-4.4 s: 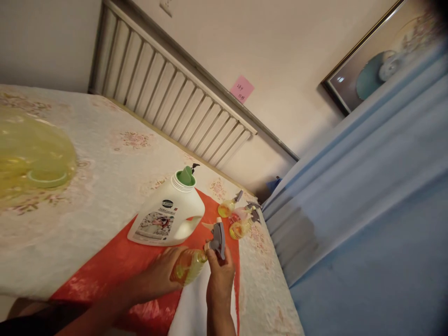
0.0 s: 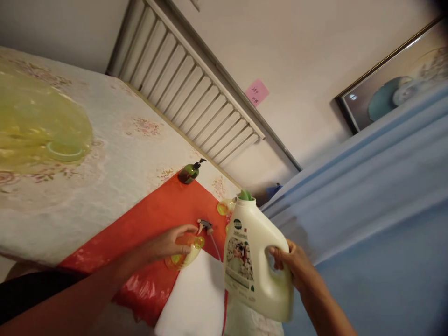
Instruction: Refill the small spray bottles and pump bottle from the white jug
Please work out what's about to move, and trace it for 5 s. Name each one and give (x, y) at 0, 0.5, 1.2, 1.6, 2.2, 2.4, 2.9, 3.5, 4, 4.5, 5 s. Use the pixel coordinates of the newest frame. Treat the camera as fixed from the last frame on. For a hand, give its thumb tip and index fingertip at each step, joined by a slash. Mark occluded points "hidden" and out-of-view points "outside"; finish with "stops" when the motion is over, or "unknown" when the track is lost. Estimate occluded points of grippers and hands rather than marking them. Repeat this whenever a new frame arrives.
white jug with green spout: (255, 260) (257, 294) (256, 300) (257, 299) (257, 298) (257, 298) (260, 296) stops
left hand: (191, 250)/(198, 231) (194, 250)/(201, 238) stops
right hand: (267, 247)/(274, 251) (280, 284)/(280, 295) (275, 285)/(274, 293) (270, 280)/(272, 287) (269, 277)/(271, 285) (269, 276)/(271, 285) (269, 273)/(271, 283) (269, 271)/(271, 279) stops

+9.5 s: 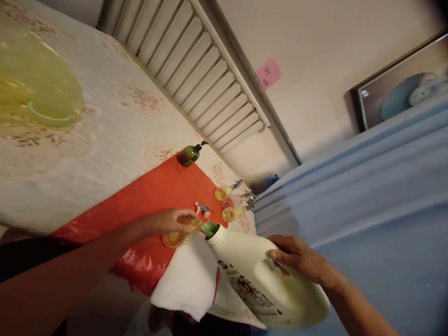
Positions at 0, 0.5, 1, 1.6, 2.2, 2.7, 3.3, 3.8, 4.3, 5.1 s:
white jug with green spout: (260, 274) (260, 275) (261, 275) (260, 274) (261, 274) (261, 274) (260, 274) (249, 279) (235, 209) (180, 178)
left hand: (193, 231)/(199, 221) (193, 231)/(199, 222) (193, 231)/(199, 222) (193, 231)/(198, 222) (192, 231)/(198, 222) (193, 231)/(198, 222) (193, 230)/(198, 221) (192, 231)/(199, 221) (189, 231)/(196, 221) (179, 247)/(194, 220)
right hand: (267, 252)/(269, 260) (267, 252)/(269, 260) (267, 252)/(270, 260) (267, 253)/(269, 260) (267, 252)/(268, 258) (267, 252)/(269, 259) (267, 252)/(268, 259) (261, 266)/(261, 265) (256, 214)/(254, 207) (198, 192)/(198, 184)

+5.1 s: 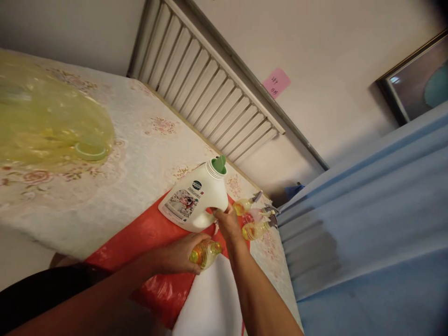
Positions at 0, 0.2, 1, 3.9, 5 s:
grey and peach trigger spray head with tube: (222, 228) (222, 228) (253, 220) (237, 250) (231, 253)
right hand: (215, 211)/(214, 202) (220, 219)/(220, 208) (248, 221)/(246, 219) (227, 252)/(227, 250) (223, 256)/(223, 251)

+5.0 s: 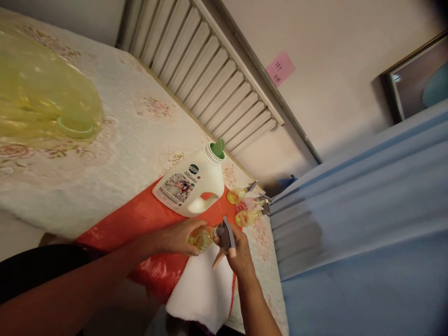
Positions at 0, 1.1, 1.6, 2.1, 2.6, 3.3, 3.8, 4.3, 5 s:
clear yellow ribbed spray bottle: (202, 239) (202, 241) (208, 285) outside outside outside outside outside hidden
grey and peach trigger spray head with tube: (225, 236) (222, 235) (245, 258) (260, 281) (271, 300) (263, 294) (267, 295) stops
left hand: (196, 254)/(209, 229) (201, 257)/(212, 234) (209, 297)/(224, 263) outside/(237, 278) outside/(254, 301) outside/(239, 290) outside/(245, 292) outside/(241, 289) unknown
right hand: (217, 239)/(217, 235) (215, 234)/(217, 234) (237, 261)/(235, 252) (253, 302)/(254, 286) (264, 323)/(264, 306) (269, 318)/(253, 310) (269, 320)/(256, 296) (258, 313)/(252, 309) (266, 314)/(251, 307)

